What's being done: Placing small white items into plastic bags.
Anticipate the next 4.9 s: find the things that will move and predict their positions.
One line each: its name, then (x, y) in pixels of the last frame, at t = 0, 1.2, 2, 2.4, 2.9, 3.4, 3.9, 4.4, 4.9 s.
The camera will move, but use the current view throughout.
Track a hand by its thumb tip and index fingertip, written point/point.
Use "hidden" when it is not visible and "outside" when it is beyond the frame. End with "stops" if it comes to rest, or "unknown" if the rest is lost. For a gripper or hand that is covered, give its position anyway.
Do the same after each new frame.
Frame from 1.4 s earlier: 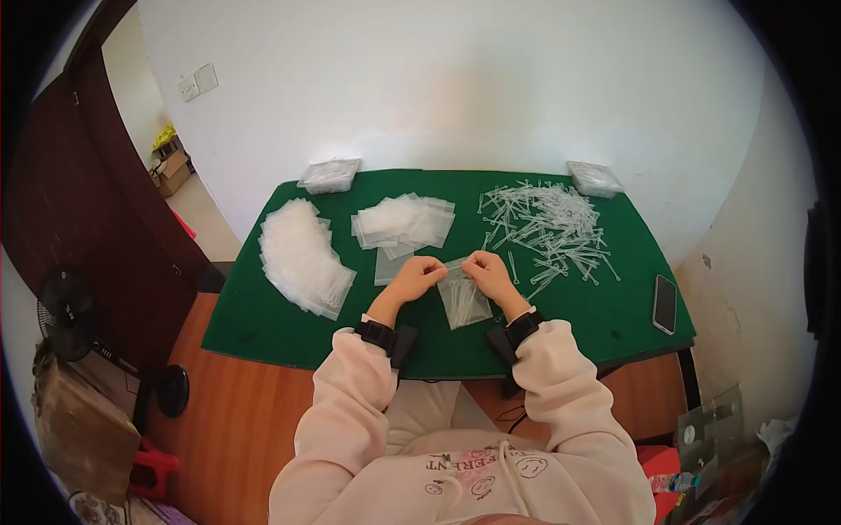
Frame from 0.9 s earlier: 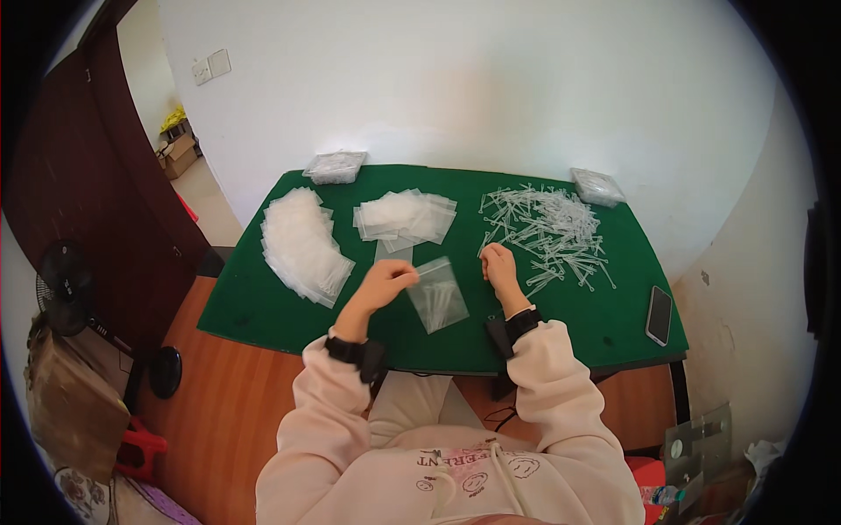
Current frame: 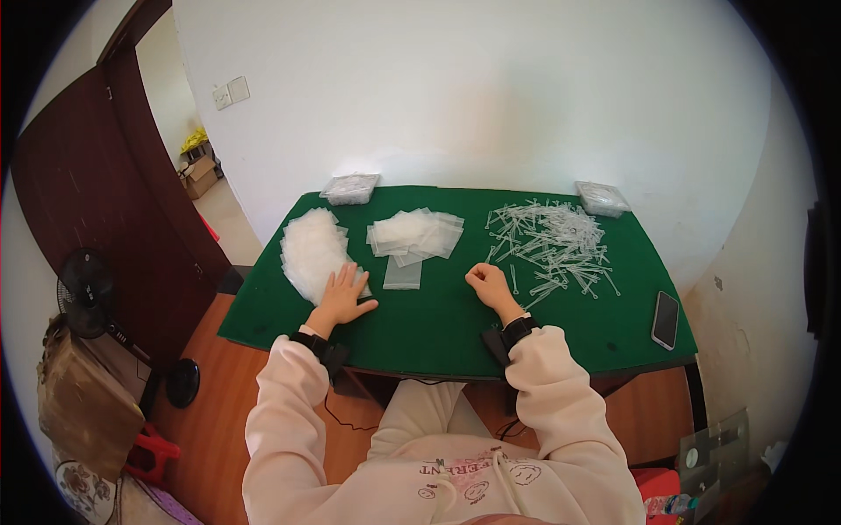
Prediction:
bunch of white plastic pins: hidden hidden (487, 306) (492, 311) (493, 312) (491, 311) (492, 310) (489, 310) (494, 273)
left hand: (370, 303)/(364, 274) (466, 289)/(467, 268) (469, 308)/(471, 281) (476, 317)/(482, 288) (460, 293)/(463, 291) (465, 304)/(468, 299) (465, 303)/(468, 298) (462, 298)/(468, 295) (453, 285)/(452, 282)
right hand: (468, 276)/(470, 278) (499, 272)/(516, 254) (489, 295)/(494, 263) (505, 286)/(519, 262) (531, 280)/(533, 272) (527, 277)/(529, 273) (537, 293)/(541, 291) (514, 300)/(518, 298) (492, 272)/(497, 271)

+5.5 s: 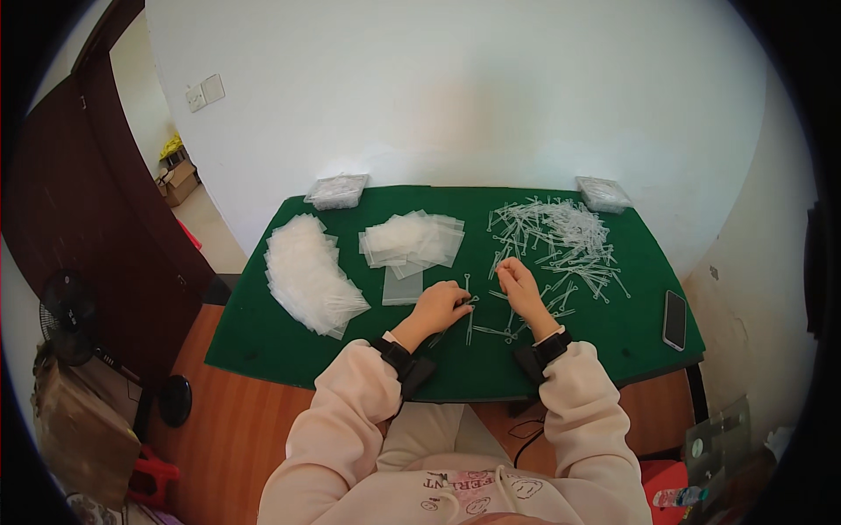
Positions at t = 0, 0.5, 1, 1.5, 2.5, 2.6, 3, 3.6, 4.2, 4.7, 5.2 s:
bunch of white plastic pins: (505, 274) (494, 284) (497, 293) (498, 279) (491, 285) (493, 281) (499, 275) (502, 272) (475, 294) (475, 288) (497, 292)
left hand: (467, 307)/(468, 300) (467, 296)/(468, 293) (460, 287)/(460, 287) (461, 294)/(463, 288) (472, 312)/(477, 310) (471, 313)/(475, 310) (478, 318)/(473, 312) (470, 307)/(469, 302) (463, 283)/(465, 283) (458, 294)/(450, 293) (454, 329)/(450, 325)
right hand: (501, 273)/(497, 272) (491, 280)/(487, 286) (496, 294)/(500, 289) (497, 280)/(495, 278) (491, 283)/(488, 281) (491, 280)/(489, 279) (500, 271)/(495, 273) (500, 274)/(494, 273) (482, 295)/(475, 299) (478, 286)/(478, 286) (498, 298)/(503, 291)

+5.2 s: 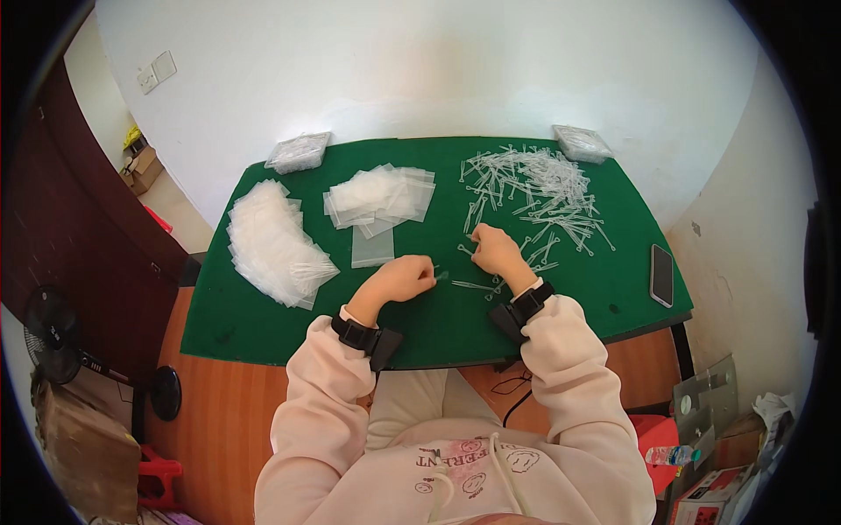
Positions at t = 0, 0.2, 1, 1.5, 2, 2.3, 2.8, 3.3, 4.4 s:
bunch of white plastic pins: (473, 245) (474, 243) (480, 229) (489, 264) (493, 228) (493, 227) (488, 233) (469, 247) (474, 254)
left hand: (429, 287)/(425, 283) (430, 257)/(434, 251) (446, 224)/(450, 224) (480, 293)/(480, 287) (474, 269)/(469, 263) (481, 300)/(475, 295) (461, 257)/(460, 260) (449, 234)/(454, 233) (448, 238)/(460, 238)
right hand: (475, 252)/(480, 245) (475, 246)/(474, 241) (478, 218)/(476, 224) (491, 268)/(490, 265) (491, 229)/(487, 222) (489, 221)/(484, 217) (489, 219)/(485, 220) (468, 240)/(462, 235) (470, 239)/(463, 234)

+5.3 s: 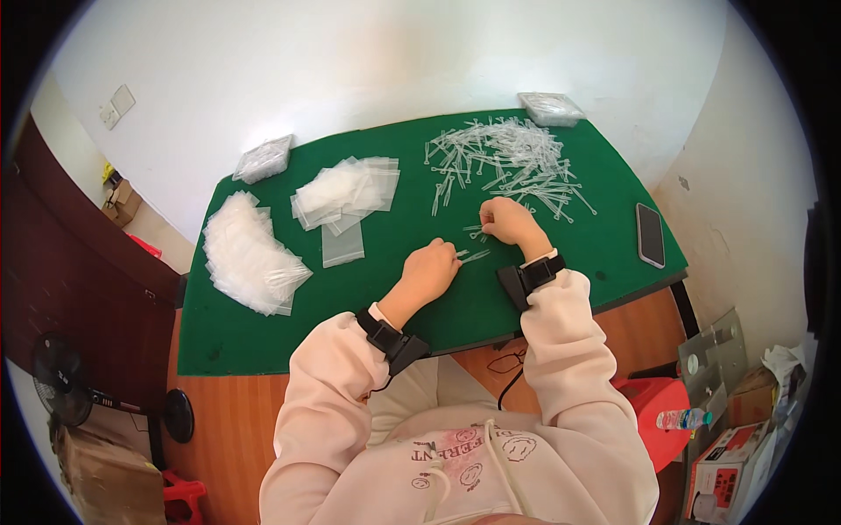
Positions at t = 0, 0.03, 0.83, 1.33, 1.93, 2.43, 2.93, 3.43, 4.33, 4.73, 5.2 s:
clear zip bag: (342, 243) (342, 243) (342, 243) (342, 243) (342, 243) (342, 243) (342, 243) (346, 243) (352, 233) (394, 205) (394, 214)
bunch of white plastic pins: (482, 226) (481, 224) (477, 199) (450, 187) (428, 224) (412, 220) (411, 224) (425, 232) (420, 230) (428, 222) (425, 218)
left hand: (456, 263)/(449, 258) (456, 262)/(449, 258) (454, 267)/(465, 262) (436, 261)/(436, 259) (401, 208)/(405, 217) (406, 210)/(413, 214) (407, 214)/(404, 209) (344, 259)/(342, 243) (347, 241)/(351, 239) (390, 220)/(381, 213) (401, 228)/(394, 220)
right hand: (488, 232)/(486, 223) (486, 228)/(484, 220) (474, 201)/(468, 189) (443, 172)/(438, 181) (424, 202)/(416, 212) (410, 224)/(409, 214) (403, 225)/(403, 210) (407, 220)/(410, 223) (400, 230)/(421, 238) (408, 214)/(426, 229) (400, 227)/(413, 227)

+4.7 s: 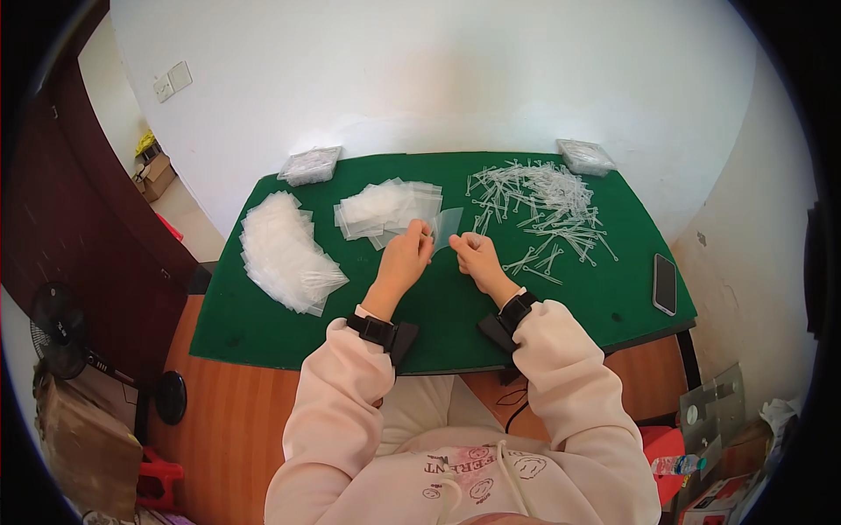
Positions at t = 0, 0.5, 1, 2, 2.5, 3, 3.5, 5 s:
clear zip bag: (440, 228) (439, 237) (430, 232) (442, 233) (443, 251) (443, 252) (448, 260) (440, 226)
bunch of white plastic pins: (467, 249) (465, 245) (465, 245) (463, 243) (466, 244) (491, 242) (475, 248) (439, 240)
left hand: (431, 242)/(424, 234) (440, 252)/(435, 242) (446, 248)/(439, 243) (431, 242)/(431, 235) (456, 274)/(461, 231) (460, 270)/(450, 231) (468, 285)/(457, 238) (424, 225)/(445, 225)
right hand: (449, 240)/(463, 255) (441, 250)/(452, 252) (449, 241)/(452, 244) (451, 243)/(459, 237) (448, 249)/(448, 246) (498, 218)/(481, 227) (485, 227)/(478, 241) (448, 248)/(448, 248)

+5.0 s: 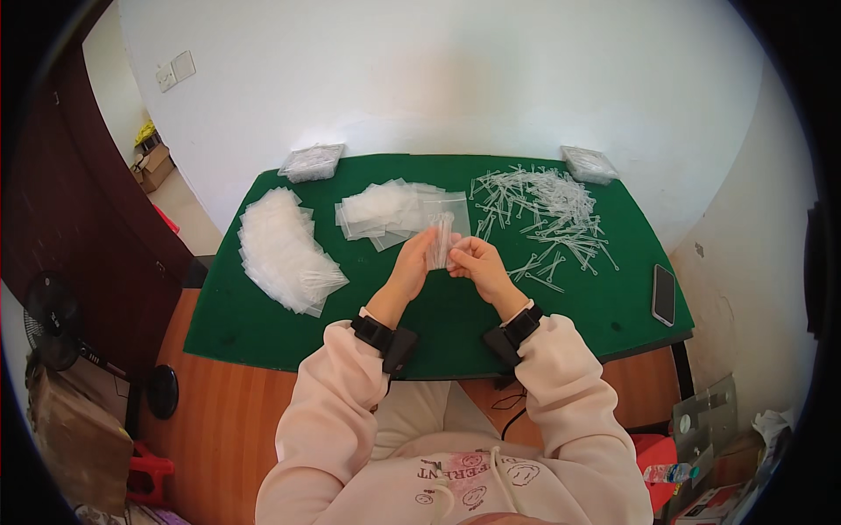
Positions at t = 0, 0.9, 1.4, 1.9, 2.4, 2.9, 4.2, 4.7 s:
clear zip bag: (445, 230) (455, 248) (444, 247) (445, 245) (430, 240) (426, 234) (428, 231) (436, 235)
bunch of white plastic pins: (443, 244) (453, 257) (442, 256) (441, 258) (426, 249) stops
left hand: (429, 228)/(450, 228) (452, 257)/(454, 246) (449, 255)/(450, 250) (449, 250)/(450, 249) (426, 228)/(432, 227) (443, 240)/(441, 240) (449, 249)/(441, 234) (434, 240)/(427, 223)

